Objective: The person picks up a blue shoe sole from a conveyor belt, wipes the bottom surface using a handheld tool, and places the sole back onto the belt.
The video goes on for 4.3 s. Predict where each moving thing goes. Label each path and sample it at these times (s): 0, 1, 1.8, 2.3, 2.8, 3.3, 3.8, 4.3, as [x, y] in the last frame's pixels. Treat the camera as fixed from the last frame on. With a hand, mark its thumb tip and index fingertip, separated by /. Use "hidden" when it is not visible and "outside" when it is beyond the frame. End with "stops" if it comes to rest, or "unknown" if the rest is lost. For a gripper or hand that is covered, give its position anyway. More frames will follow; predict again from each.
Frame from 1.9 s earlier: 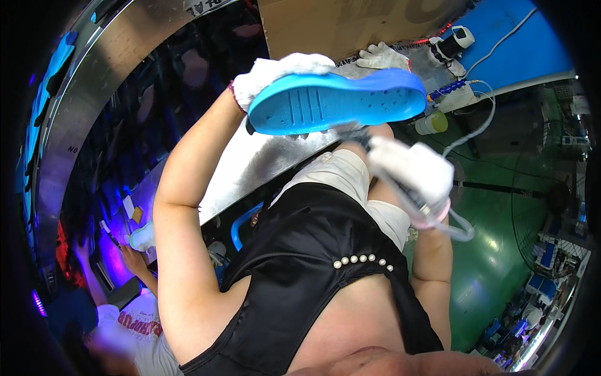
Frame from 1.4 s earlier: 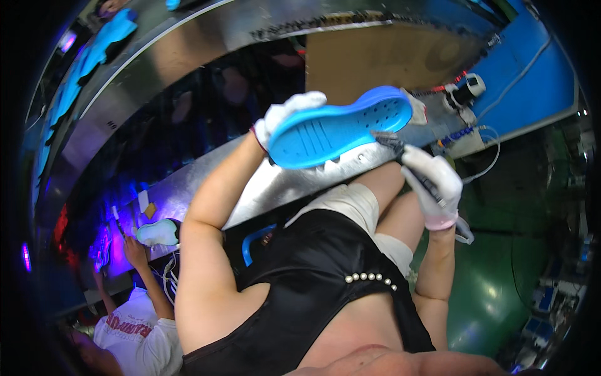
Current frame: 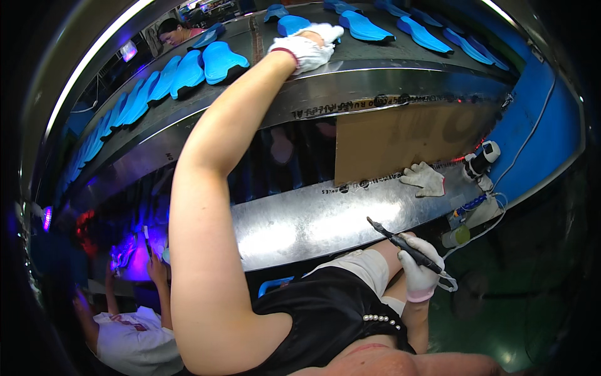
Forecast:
black brush tool with hose: [409, 250] [410, 243] [403, 223] [377, 236] [406, 222] [377, 253] [363, 270] [369, 270]
blue shoe sole: [165, 78] [155, 86] [365, 224] [369, 212] [379, 209] [376, 201] [384, 227] [378, 219]
blue shoe sole: [299, 28] [284, 46] stops
left hand: [330, 44]/[337, 27] [181, 87]/[175, 82] [350, 244]/[349, 230] [347, 209]/[377, 216] [352, 207]/[384, 213] [345, 180]/[388, 196] [374, 185]/[389, 205] [362, 196]/[377, 190]
right hand: [399, 255]/[409, 240] [404, 248]/[412, 236] [400, 220]/[399, 223] [367, 233]/[374, 228] [385, 229]/[387, 222] [368, 248]/[376, 239] [360, 268]/[357, 257] [377, 269]/[367, 258]

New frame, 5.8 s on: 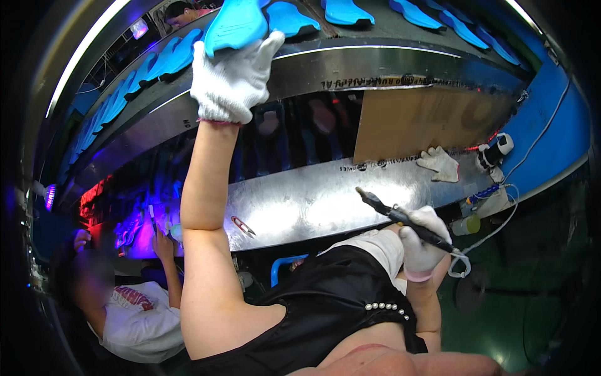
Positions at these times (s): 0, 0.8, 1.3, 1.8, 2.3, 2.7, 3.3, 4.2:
black brush tool with hose: [406, 220] [432, 206] [430, 215] [400, 220] [417, 202] [391, 237] [400, 240] [417, 242]
blue shoe sole: [235, 25] [258, 26] hidden hidden hidden hidden hidden hidden
blue shoe sole: [180, 54] [204, 29] [383, 200] [383, 195] [392, 185] [396, 175] [407, 203] [397, 180]
left hand: [207, 46]/[269, 35] [193, 45]/[189, 35] [370, 232]/[371, 221] [366, 185]/[392, 196] [368, 179]/[400, 187] [373, 156]/[410, 174] [408, 172]/[412, 191] [392, 138]/[396, 172]
right hand: [400, 230]/[411, 218] [433, 211]/[435, 201] [432, 214]/[430, 213] [387, 213]/[394, 210] [409, 206]/[414, 197] [383, 235]/[390, 224] [387, 240]/[388, 226] [416, 238]/[412, 225]

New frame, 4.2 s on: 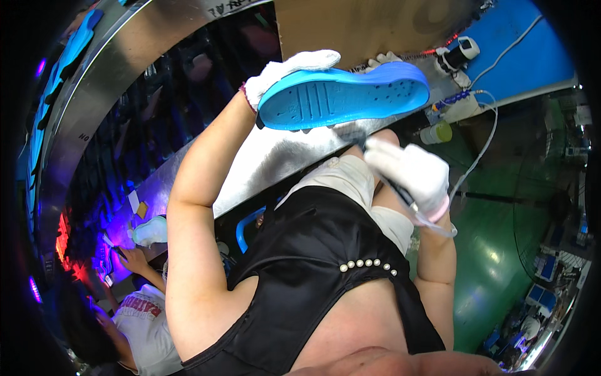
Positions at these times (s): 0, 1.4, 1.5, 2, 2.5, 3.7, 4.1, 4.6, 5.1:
black brush tool with hose: [387, 174] [397, 153] [396, 151] [400, 155] [394, 144] [354, 111] [350, 140] [350, 166] [353, 170]
blue shoe sole: hidden hidden hidden hidden hidden [331, 108] [344, 100] [338, 94] [365, 124]
left hand: [324, 49]/[340, 88] outside unknown
right hand: [385, 169]/[376, 155] [387, 163]/[396, 143] [386, 161]/[395, 142] [392, 163]/[400, 145] [390, 146]/[396, 135] [336, 103]/[342, 102] [344, 132]/[349, 120] [339, 160]/[346, 148] [342, 172]/[336, 163]

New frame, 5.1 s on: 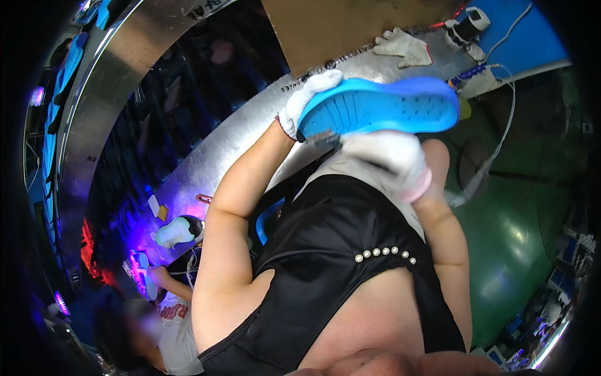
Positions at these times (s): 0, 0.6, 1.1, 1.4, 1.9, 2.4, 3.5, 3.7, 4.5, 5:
black brush tool with hose: [366, 158] [376, 175] [394, 171] [413, 174] [397, 151] [397, 134] [429, 120] [449, 121] [374, 98] [365, 146]
blue shoe sole: [377, 107] [366, 102] [347, 87] [278, 67] [97, 21] stops
blue shoe sole: hidden hidden hidden hidden [44, 98] [62, 79] hidden [185, 41] [354, 96] [365, 84]
left hand: [336, 64]/[373, 83] [336, 67]/[347, 72] [306, 40]/[335, 68] [182, 80]/[259, 55] [58, 83]/[70, 64] [85, 61]/[79, 68] [75, 69]/[65, 60] [213, 155]/[196, 148] [330, 97]/[367, 95] [333, 85]/[385, 89]
right hand: [355, 161]/[347, 152] [376, 176]/[362, 163] [393, 170]/[383, 157] [387, 177]/[395, 163] [377, 156]/[384, 140] [384, 142]/[392, 123] [430, 121]/[429, 110] [446, 121]/[449, 111] [360, 97]/[367, 95] [361, 139]/[365, 129]

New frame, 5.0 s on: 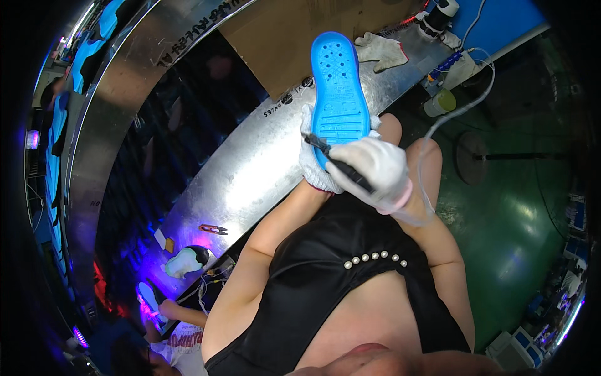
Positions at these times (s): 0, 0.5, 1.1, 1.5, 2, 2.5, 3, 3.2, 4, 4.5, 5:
black brush tool with hose: [343, 165] [360, 169] [353, 191] [361, 178] [377, 170] [370, 165] [381, 130] [389, 125] [376, 135] [376, 136] [367, 134]
blue shoe sole: [72, 80] [72, 80] [72, 80] [72, 80] [72, 80] [72, 80] [72, 80] [72, 80] outside hidden hidden
blue shoe sole: [339, 99] [323, 91] [360, 127] [346, 120] [332, 105] [283, 111] [46, 128] [58, 86] stops
blue shoe sole: hidden hidden hidden hidden hidden hidden [49, 189] [49, 189] [49, 189] [59, 109] [42, 105]
left hand: [307, 106]/[359, 100] [279, 90]/[342, 82] [332, 98]/[347, 95] [319, 124]/[335, 92] [306, 67]/[326, 85] [235, 109]/[305, 99] unknown
right hand: [339, 159]/[340, 149] [347, 163]/[352, 154] [348, 191]/[337, 177] [363, 178]/[351, 168] [385, 173]/[370, 161] [355, 170]/[358, 159] [378, 143]/[383, 123] [386, 139]/[389, 121] [372, 145]/[374, 126] [372, 144]/[374, 127] [361, 144]/[362, 126]

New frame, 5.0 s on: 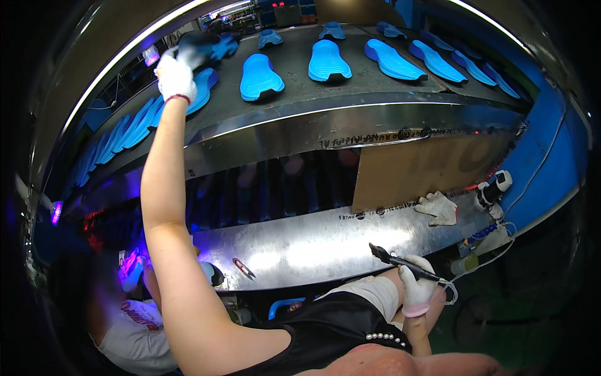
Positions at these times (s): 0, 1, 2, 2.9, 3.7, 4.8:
black brush tool with hose: [406, 265] [373, 212] [435, 240] [403, 227] [409, 269] [398, 279]
blue shoe sole: [199, 51] hidden [254, 37] [385, 231] [391, 223] [396, 246]
left hand: [188, 53]/[184, 47] [199, 85]/[190, 83] [242, 62]/[239, 50] [363, 223]/[389, 229] [365, 210]/[404, 222] [386, 231]/[404, 222]
right hand: [399, 270]/[405, 259] [367, 218]/[371, 209] [439, 237]/[433, 232] [393, 226]/[396, 228] [393, 268]/[398, 259] [395, 281]/[393, 268]

